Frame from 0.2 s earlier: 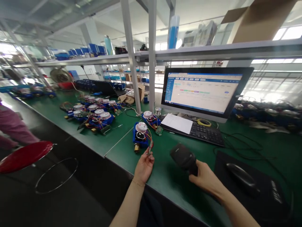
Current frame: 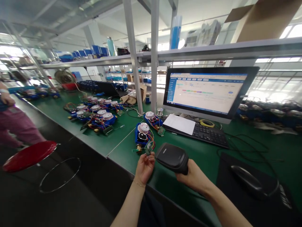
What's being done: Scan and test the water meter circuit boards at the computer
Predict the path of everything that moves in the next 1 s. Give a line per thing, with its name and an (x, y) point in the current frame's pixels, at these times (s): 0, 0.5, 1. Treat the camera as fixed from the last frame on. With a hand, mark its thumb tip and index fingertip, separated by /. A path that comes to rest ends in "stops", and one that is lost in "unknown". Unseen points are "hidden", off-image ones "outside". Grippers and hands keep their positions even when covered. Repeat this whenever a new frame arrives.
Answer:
black barcode scanner: (175, 160) (170, 156) (191, 171)
green circuit board with antenna: (149, 148) (148, 148) (160, 151)
left hand: (147, 154)/(148, 153) (147, 153)/(145, 154) (156, 155)/(152, 149)
right hand: (179, 176)/(177, 174) (174, 172)/(174, 169) (200, 188)/(193, 168)

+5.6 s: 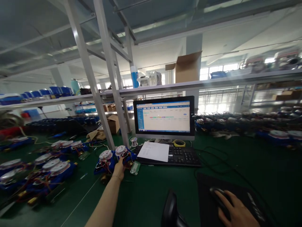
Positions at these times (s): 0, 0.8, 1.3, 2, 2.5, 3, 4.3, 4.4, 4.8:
black barcode scanner: (172, 212) (172, 212) (172, 212) (172, 212) (172, 212) outside (157, 219) (167, 217) (179, 215)
black computer mouse: (220, 198) (222, 203) (223, 203) (221, 198) (220, 197) (223, 206) (223, 206) (223, 206) (221, 201)
blue water meter with white dial: (124, 156) (126, 171) stops
green circuit board with antenna: (135, 168) (131, 201) (131, 201) (126, 201) (126, 202) (123, 202) (129, 207) (132, 204) (131, 202)
left hand: (126, 156)/(127, 158) (118, 192)/(116, 192) (129, 206)/(122, 206) (123, 209)/(117, 204) (122, 209)/(117, 204) (117, 211)/(114, 202) (124, 212)/(123, 202) (126, 211)/(124, 199) (129, 209)/(124, 199)
right hand: (224, 207)/(218, 192) (222, 207)/(218, 191) (223, 207)/(217, 192) (221, 206)/(216, 190) (221, 205)/(215, 189) outside/(182, 209) outside/(164, 212) outside/(171, 208) (222, 207)/(215, 191)

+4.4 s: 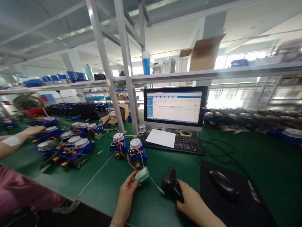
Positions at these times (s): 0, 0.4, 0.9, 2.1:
black barcode scanner: (172, 186) (181, 184) stops
left hand: (138, 179)/(135, 171) (141, 177)/(135, 172) (141, 178)/(135, 172) (138, 173)/(133, 164)
right hand: (181, 202)/(175, 182) (220, 187)/(216, 175) (222, 187)/(218, 175) unknown

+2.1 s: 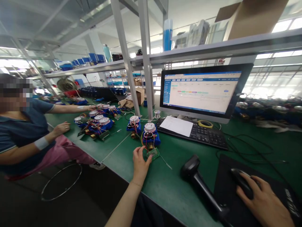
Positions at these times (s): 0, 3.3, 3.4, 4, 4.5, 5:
green circuit board with antenna: (153, 154) (145, 125) (145, 125) (144, 125) (149, 129) (148, 127)
left hand: (151, 154)/(146, 146) (142, 125)/(145, 124) (141, 125)/(145, 124) (140, 124)/(145, 125) (152, 131)/(147, 124) (148, 126)/(145, 122)

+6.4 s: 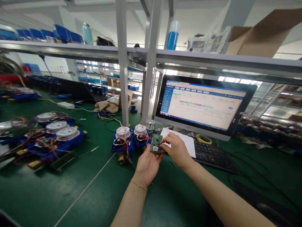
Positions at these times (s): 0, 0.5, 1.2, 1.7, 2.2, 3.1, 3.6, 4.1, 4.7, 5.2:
green circuit board with antenna: (156, 143) (155, 143) (155, 145) (157, 149) (155, 150) (154, 150) (156, 143) (156, 142) (153, 142) (153, 142)
left hand: (151, 143)/(158, 140) (147, 143)/(156, 141) (149, 143)/(158, 144) (150, 143)/(158, 142) (149, 144)/(158, 144) (151, 146)/(156, 145) (151, 144)/(156, 144) (151, 145)/(155, 145) (150, 145)/(153, 146) (149, 146)/(153, 146)
right hand: (162, 145)/(161, 145) (156, 150)/(154, 148) (158, 148)/(155, 149) (157, 146)/(155, 148) (155, 149)/(154, 147) (154, 148)/(154, 148) (156, 147)/(154, 144) (155, 146)/(156, 149) (156, 151)/(156, 152) (154, 151)/(154, 150)

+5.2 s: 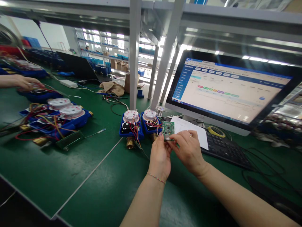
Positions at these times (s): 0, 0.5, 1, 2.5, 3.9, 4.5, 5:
green circuit board with antenna: (168, 130) (168, 130) (169, 131) (171, 129) (159, 130) (161, 129) (161, 129)
left hand: (163, 134)/(168, 134) (162, 133)/(169, 134) (163, 134)/(168, 135) (166, 134)/(172, 133) (162, 136)/(158, 124) stops
right hand: (170, 139)/(169, 138) (171, 137)/(170, 137) (171, 139)/(171, 142) (175, 129)/(175, 135) (167, 129)/(170, 135) (170, 127)/(170, 131) (169, 127)/(170, 131)

